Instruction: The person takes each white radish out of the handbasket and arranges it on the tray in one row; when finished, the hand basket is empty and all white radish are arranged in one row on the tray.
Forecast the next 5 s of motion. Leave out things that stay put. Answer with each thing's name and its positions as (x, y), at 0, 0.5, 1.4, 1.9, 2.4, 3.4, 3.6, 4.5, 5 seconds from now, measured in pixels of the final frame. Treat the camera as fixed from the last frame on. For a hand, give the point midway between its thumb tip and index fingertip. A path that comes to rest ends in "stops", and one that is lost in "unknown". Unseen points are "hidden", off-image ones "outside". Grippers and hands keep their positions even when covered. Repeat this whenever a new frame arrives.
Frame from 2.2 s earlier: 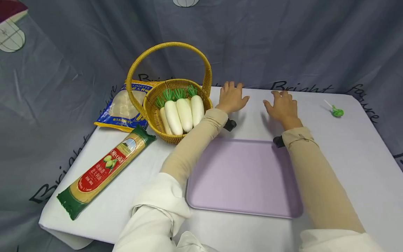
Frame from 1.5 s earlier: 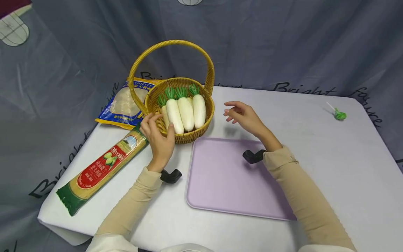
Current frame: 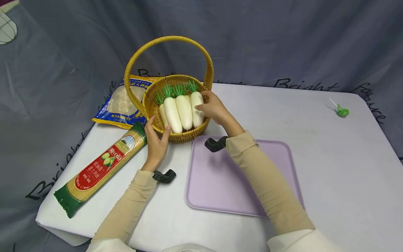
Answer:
white radish with green top: (197, 109) (193, 108) (192, 108) (192, 104) (193, 103) (215, 135) (214, 149) (198, 180) (196, 178)
right hand: (202, 99) (197, 102) (192, 103) (194, 97) (197, 95) (222, 130) (221, 145) (204, 174) (207, 175)

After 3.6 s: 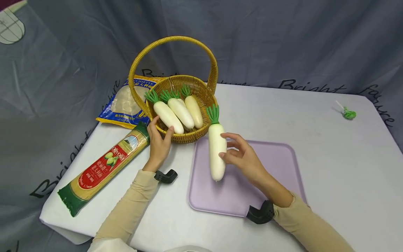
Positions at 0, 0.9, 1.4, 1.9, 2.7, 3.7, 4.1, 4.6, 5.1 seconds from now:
white radish with green top: (217, 150) (201, 181) stops
right hand: (225, 146) (207, 175) (210, 176) (215, 174) (215, 146) (201, 98) (191, 103) (188, 108) (186, 106)

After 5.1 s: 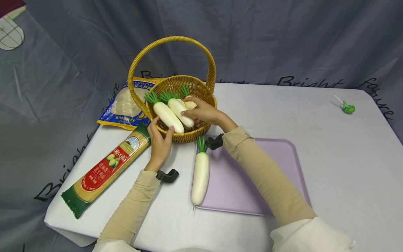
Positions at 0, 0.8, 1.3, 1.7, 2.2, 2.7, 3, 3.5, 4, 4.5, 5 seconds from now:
white radish with green top: (180, 112) (182, 111) (183, 110) (185, 110) (207, 114) (224, 139) (224, 152) (218, 167) (215, 175) stops
right hand: (185, 106) (185, 107) (187, 104) (192, 105) (217, 110) (232, 139) (230, 153) (220, 169) (217, 178) (216, 180) (221, 171)

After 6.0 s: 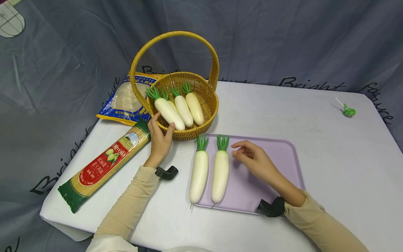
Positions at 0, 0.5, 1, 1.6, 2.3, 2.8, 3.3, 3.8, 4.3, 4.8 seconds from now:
white radish with green top: (169, 113) (169, 113) (169, 113) (169, 113) (169, 113) (171, 113) (174, 113) (176, 110) (180, 101) (197, 105)
right hand: (237, 151) (240, 139) (210, 103) (182, 97) (179, 110) (178, 110) (178, 113) (179, 111) (184, 100) (204, 105)

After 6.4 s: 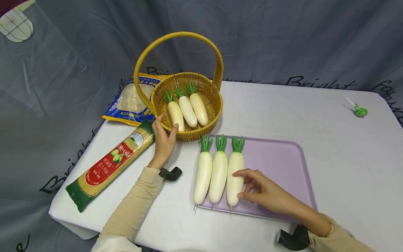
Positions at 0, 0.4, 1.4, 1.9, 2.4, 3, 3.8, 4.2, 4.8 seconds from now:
right hand: (240, 187) (244, 181) (255, 150) (228, 105) (210, 90) (207, 93) (204, 99) (204, 98) (201, 95)

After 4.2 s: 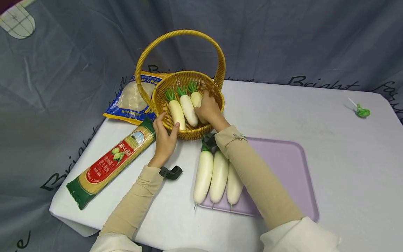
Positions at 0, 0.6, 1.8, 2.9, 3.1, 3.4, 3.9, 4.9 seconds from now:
cream-white radish with green top: (198, 106) (198, 105) (195, 102) (199, 97) (211, 102) (229, 115) (263, 159) (255, 181)
right hand: (205, 97) (203, 94) (197, 93) (208, 88) (220, 93) (240, 107) (274, 153) (267, 176)

